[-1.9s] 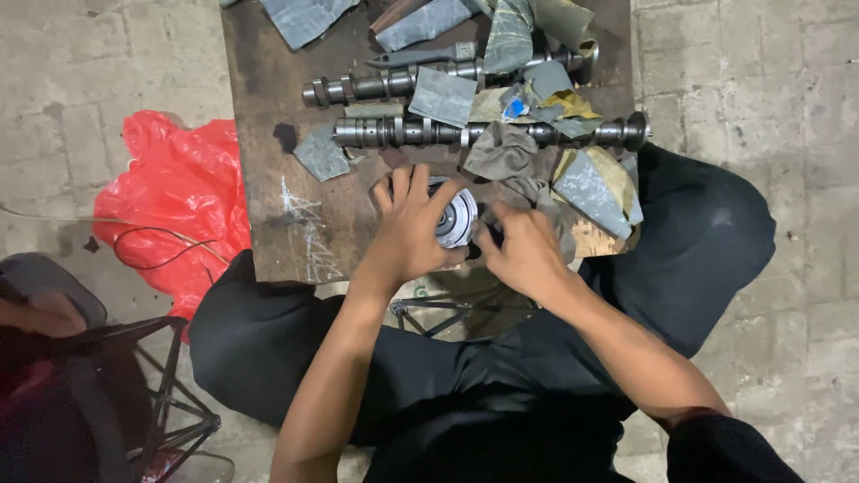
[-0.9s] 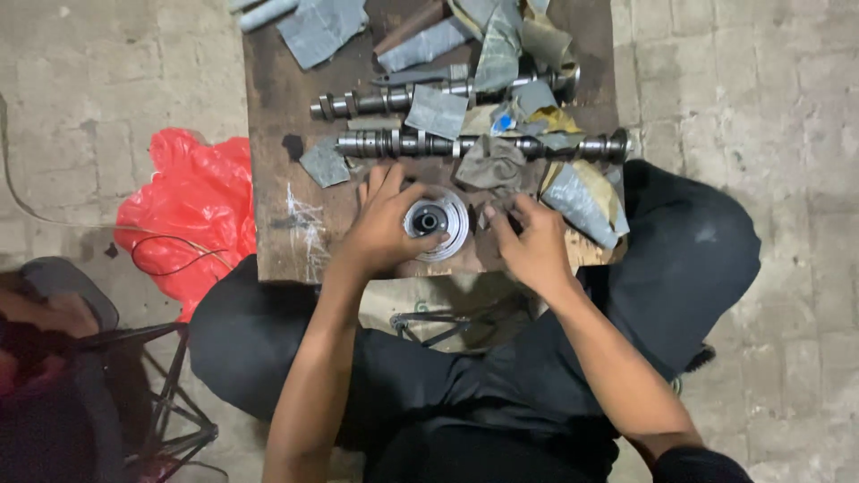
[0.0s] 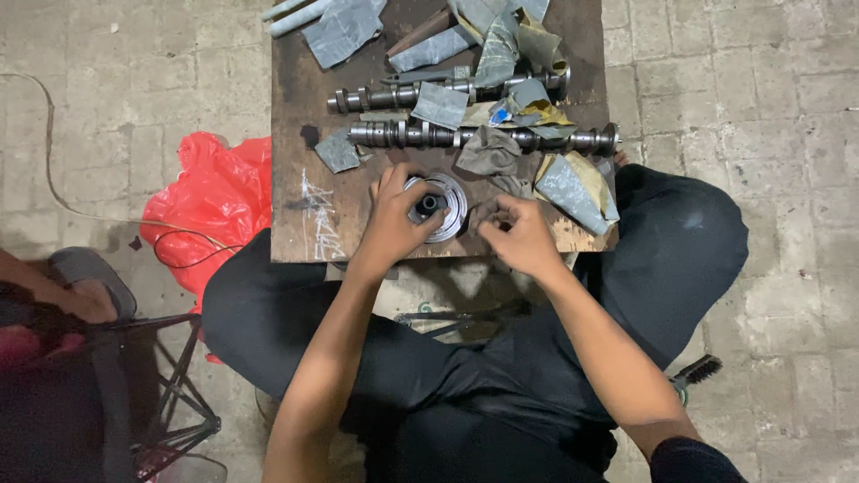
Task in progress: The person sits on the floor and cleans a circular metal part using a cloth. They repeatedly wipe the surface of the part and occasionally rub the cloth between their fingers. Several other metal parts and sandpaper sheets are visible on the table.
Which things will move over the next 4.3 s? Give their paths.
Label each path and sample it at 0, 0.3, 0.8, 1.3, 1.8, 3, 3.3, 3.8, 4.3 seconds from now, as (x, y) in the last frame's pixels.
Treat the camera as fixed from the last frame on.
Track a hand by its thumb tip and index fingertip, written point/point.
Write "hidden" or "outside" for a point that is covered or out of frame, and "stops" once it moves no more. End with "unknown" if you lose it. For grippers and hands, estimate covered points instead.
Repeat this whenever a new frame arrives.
left hand: (443, 215)/(439, 198) (444, 215)/(437, 195) (440, 215)/(433, 169) (444, 219)/(428, 169) (437, 214)/(427, 194) (444, 201)/(432, 198) (441, 202)/(429, 202) (440, 201)/(429, 195) (441, 192)/(435, 175)
right hand: (483, 223)/(476, 219) (484, 216)/(477, 211) (492, 216)/(484, 209) (496, 218)/(501, 209) (488, 224)/(486, 208) (484, 214)/(478, 201) (483, 206)/(481, 195) (478, 214)/(480, 203) (480, 217)/(475, 207)

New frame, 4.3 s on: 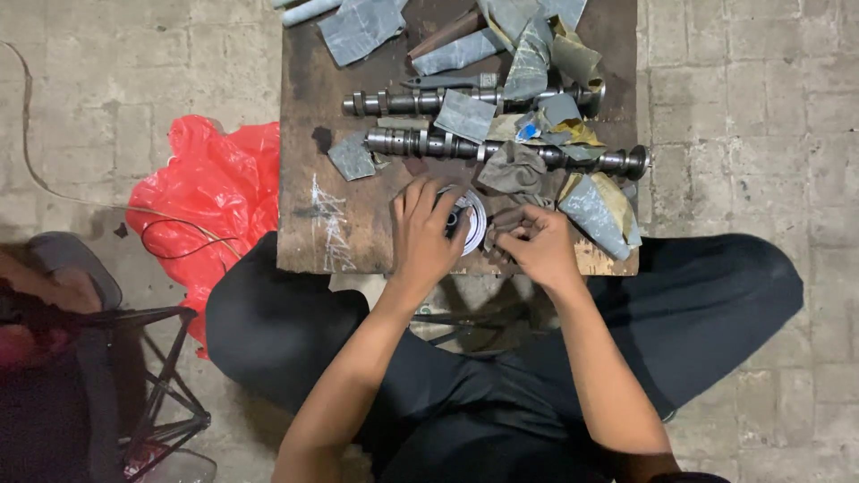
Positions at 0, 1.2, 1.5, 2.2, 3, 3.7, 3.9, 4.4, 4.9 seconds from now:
small folded sandpaper scrap: (495, 233) (490, 237) (490, 219) (482, 234) (480, 222) (486, 219) (489, 213) (496, 203) (490, 216)
left hand: (468, 210)/(464, 192) (468, 205)/(467, 196) (473, 207)/(468, 200) (470, 202)/(463, 194) (469, 211)/(455, 204) (466, 201)/(449, 198) (464, 192)/(452, 185) (472, 200)/(455, 187) (470, 192)/(456, 185)
right hand: (504, 234)/(499, 223) (483, 239)/(493, 229) (498, 217)/(498, 212) (483, 238)/(490, 233) (485, 224)/(486, 212) (491, 226)/(491, 213) (491, 217)/(495, 210) (500, 199)/(512, 217) (490, 223)/(511, 237)

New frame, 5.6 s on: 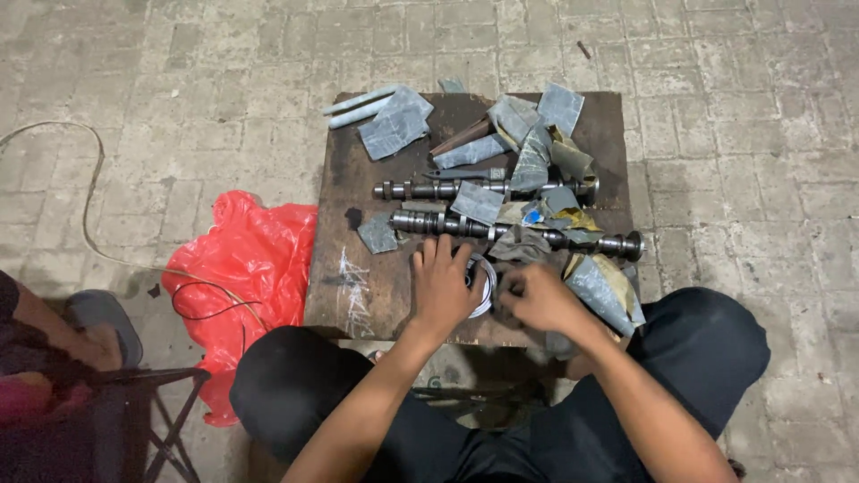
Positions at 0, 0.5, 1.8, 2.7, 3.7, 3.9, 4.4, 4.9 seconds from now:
right hand: (502, 297)/(515, 306) (500, 291)/(520, 306) (501, 304)/(504, 305) (504, 285)/(507, 283) (505, 309)/(501, 312) (504, 298)/(507, 307) (503, 315)/(501, 320) (502, 306)/(497, 307)

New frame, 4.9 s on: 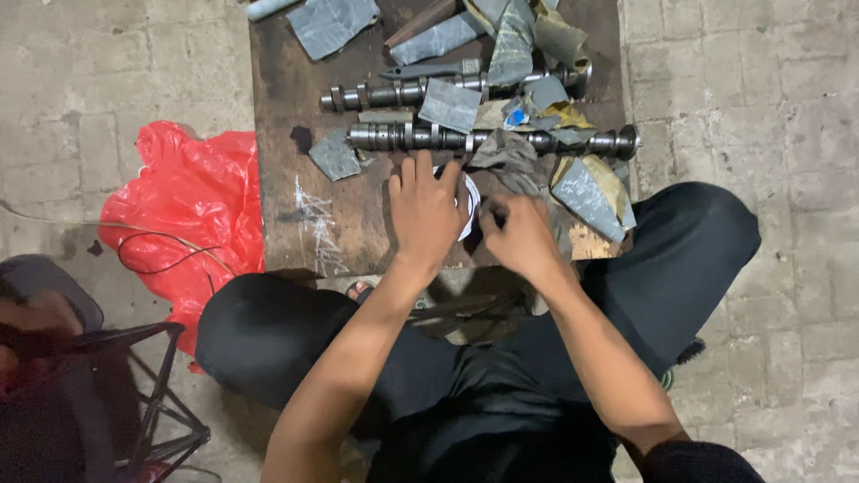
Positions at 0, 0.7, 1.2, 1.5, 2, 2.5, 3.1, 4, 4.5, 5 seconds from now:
small folded sandpaper scrap: (482, 209) (493, 205) (495, 218) (493, 216) (493, 222) (487, 221) (490, 221) (489, 214) (498, 212) (499, 213)
left hand: (460, 178)/(451, 178) (471, 220)/(464, 202) (488, 205)/(479, 211) (493, 208)/(486, 209) (482, 228)/(484, 222) (477, 220)/(481, 216) (480, 224)/(481, 226) (467, 191)/(464, 194) (503, 225)/(498, 207) (492, 211)/(494, 209)
right hand: (486, 216)/(481, 216) (498, 204)/(497, 205) (514, 211)/(503, 214) (498, 228)/(498, 224) (500, 231)/(500, 229) (492, 232)/(493, 223) (503, 225)/(502, 232) (499, 221)/(500, 215) (511, 209)/(502, 211) (502, 221)/(509, 215)

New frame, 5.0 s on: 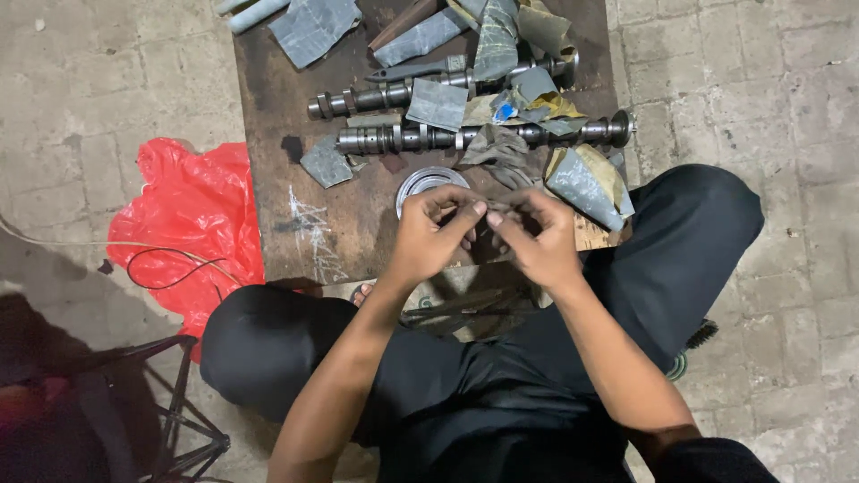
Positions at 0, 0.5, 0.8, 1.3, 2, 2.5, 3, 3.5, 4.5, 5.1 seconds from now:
small folded sandpaper scrap: (489, 207) (494, 206) (499, 211) (499, 216) (494, 224) (495, 224) (492, 226) (492, 209) (496, 213) (476, 201)
left hand: (480, 205)/(483, 203) (487, 213)/(491, 205) (488, 225)/(494, 220) (481, 226)/(493, 217) (487, 233)/(490, 233) (487, 229)/(492, 222) (485, 228)/(477, 237) (479, 221)/(478, 219) (496, 238)/(488, 235) (454, 183)/(450, 165)
right hand: (492, 214)/(499, 208) (503, 211)/(500, 225) (512, 215)/(506, 227) (510, 225)/(500, 221) (506, 229)/(501, 231) (504, 221)/(501, 226) (498, 223)/(497, 232) (503, 216)/(511, 202) (503, 212)/(499, 211) (490, 205)/(493, 207)

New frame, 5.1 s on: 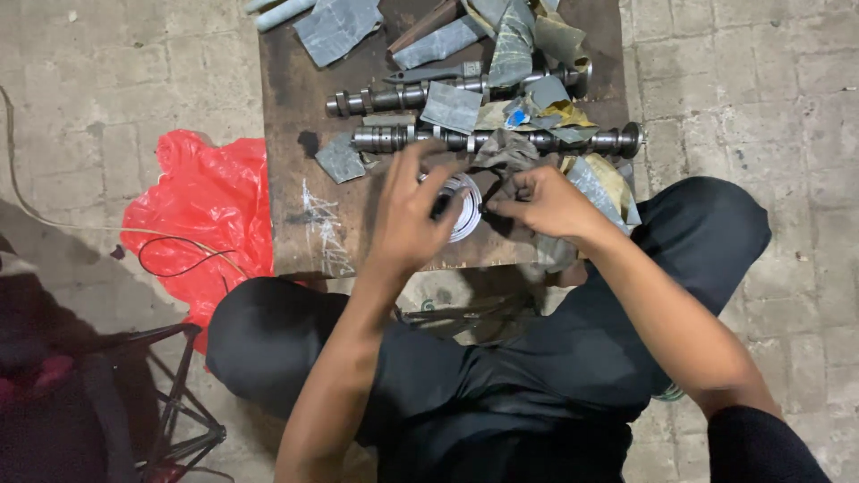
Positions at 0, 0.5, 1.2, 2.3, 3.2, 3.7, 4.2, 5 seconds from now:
left hand: (466, 188)/(463, 171) (460, 250)/(459, 174) (465, 250)/(461, 179) (462, 248)/(461, 180) (461, 247)/(464, 187) (463, 244)/(467, 194) (457, 247)/(469, 201) (451, 247)/(467, 193)

